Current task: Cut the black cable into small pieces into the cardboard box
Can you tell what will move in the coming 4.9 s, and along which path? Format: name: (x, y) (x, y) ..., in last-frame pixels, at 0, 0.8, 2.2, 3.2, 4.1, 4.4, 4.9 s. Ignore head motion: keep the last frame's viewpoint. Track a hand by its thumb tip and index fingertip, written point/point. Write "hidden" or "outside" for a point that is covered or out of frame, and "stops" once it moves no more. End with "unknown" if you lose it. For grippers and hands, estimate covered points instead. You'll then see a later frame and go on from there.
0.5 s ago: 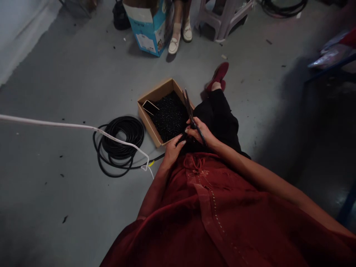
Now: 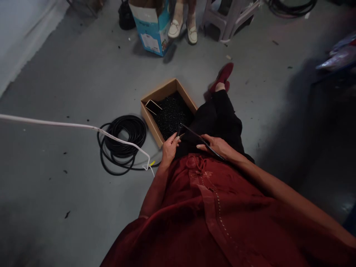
long metal scissors: (201, 139) (197, 140) (193, 140) (196, 140) (194, 139) stops
left hand: (178, 137)/(177, 132) (180, 139)/(180, 134) (180, 141)/(181, 136) (177, 137)/(179, 133) (179, 138)/(180, 135) (179, 139)/(180, 136) (180, 139)/(182, 137)
right hand: (198, 146)/(199, 141) (194, 150)/(196, 141) (190, 146)/(195, 143) (193, 149)/(196, 140) (191, 152)/(194, 141) stops

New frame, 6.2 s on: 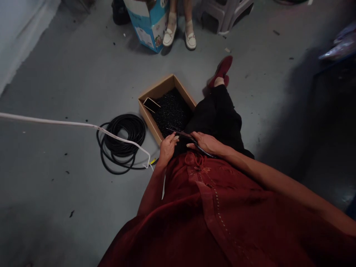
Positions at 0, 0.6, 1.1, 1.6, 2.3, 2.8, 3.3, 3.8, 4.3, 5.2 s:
long metal scissors: (190, 137) (191, 137) (198, 137) (195, 137) (193, 136) (193, 136) (192, 137) (192, 137) (191, 138) (197, 134)
right hand: (188, 145)/(192, 140) (188, 143)/(194, 141) (195, 143)/(197, 138) (191, 147)/(195, 138) (190, 148)/(193, 137) (190, 150)/(193, 138) (189, 149)/(192, 139) (189, 144)/(194, 140) (189, 144)/(194, 141) (194, 140)/(196, 137)

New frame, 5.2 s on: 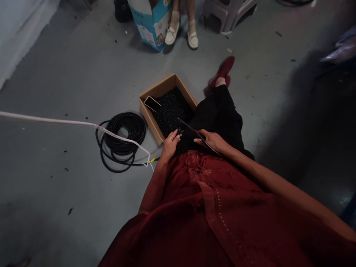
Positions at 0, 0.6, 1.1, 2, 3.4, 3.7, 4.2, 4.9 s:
long metal scissors: (198, 134) (200, 138) (197, 138) (195, 137) (197, 121) (192, 118) (195, 115) (195, 135)
left hand: (179, 136)/(179, 129) (180, 135)/(179, 130) (181, 137)/(182, 135) (183, 138)/(184, 141) (184, 137)/(184, 129) (189, 137)/(186, 126) (189, 139)/(187, 130) (169, 135)/(169, 128)
right hand: (195, 140)/(197, 137) (197, 147)/(199, 139) (194, 149)/(197, 139) (192, 146)/(196, 141) (193, 133)/(194, 127) (189, 131)/(190, 123) (188, 127)/(191, 121) (192, 144)/(190, 136)

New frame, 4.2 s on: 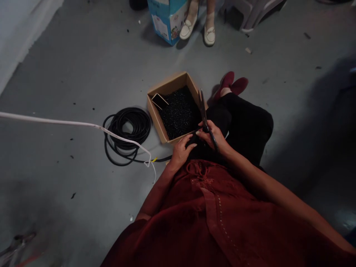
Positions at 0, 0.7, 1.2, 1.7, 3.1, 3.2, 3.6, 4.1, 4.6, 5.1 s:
long metal scissors: (205, 121) (203, 142) (200, 146) (198, 143) (196, 142) (197, 142) (199, 142) (205, 143) stops
left hand: (196, 145)/(194, 135) (176, 138)/(176, 131) (178, 138)/(178, 130) (182, 139)/(182, 132) (185, 139)/(187, 134) (185, 139)/(188, 134) (186, 139)/(188, 134) (183, 137)/(182, 127) (186, 138)/(185, 133) (186, 139)/(185, 133)
right hand: (196, 132)/(199, 126) (199, 151)/(197, 142) (196, 156)/(196, 143) (193, 155)/(195, 143) (192, 148)/(198, 145) (193, 147)/(199, 145) (194, 147)/(201, 145) (202, 150)/(203, 147) (199, 153)/(202, 146) (199, 153)/(201, 144)

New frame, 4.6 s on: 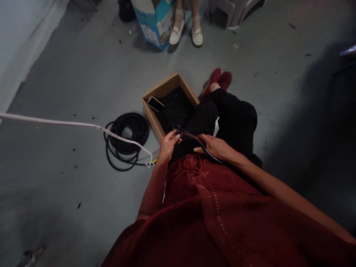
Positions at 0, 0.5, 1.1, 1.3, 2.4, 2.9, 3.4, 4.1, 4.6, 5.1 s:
long metal scissors: (199, 139) (198, 139) (196, 139) (196, 139) (193, 138) (194, 140) (198, 130) (198, 118) (202, 139) (202, 141)
left hand: (181, 136)/(180, 131) (181, 137)/(181, 132) (182, 139)/(185, 139) (183, 139)/(185, 140) (181, 139)/(183, 136) (181, 139)/(183, 133) (181, 137)/(181, 130) (191, 143)/(190, 134) (176, 134)/(177, 128) (180, 137)/(180, 130)
right hand: (195, 149)/(198, 142) (195, 149)/(197, 141) (191, 151)/(194, 139) (191, 152)/(193, 139) (191, 146)/(195, 142) (192, 145)/(197, 143) (193, 139)/(194, 134) (192, 129)/(194, 121) (200, 149)/(200, 143) (199, 151)/(199, 141)

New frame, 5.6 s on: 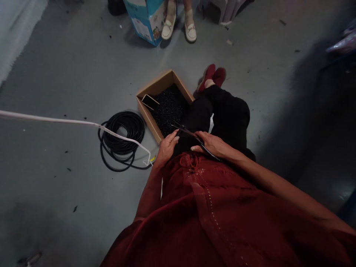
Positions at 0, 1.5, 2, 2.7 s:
long metal scissors: (196, 136) (188, 136) stops
right hand: (192, 148)/(193, 137) (186, 142)/(191, 139) stops

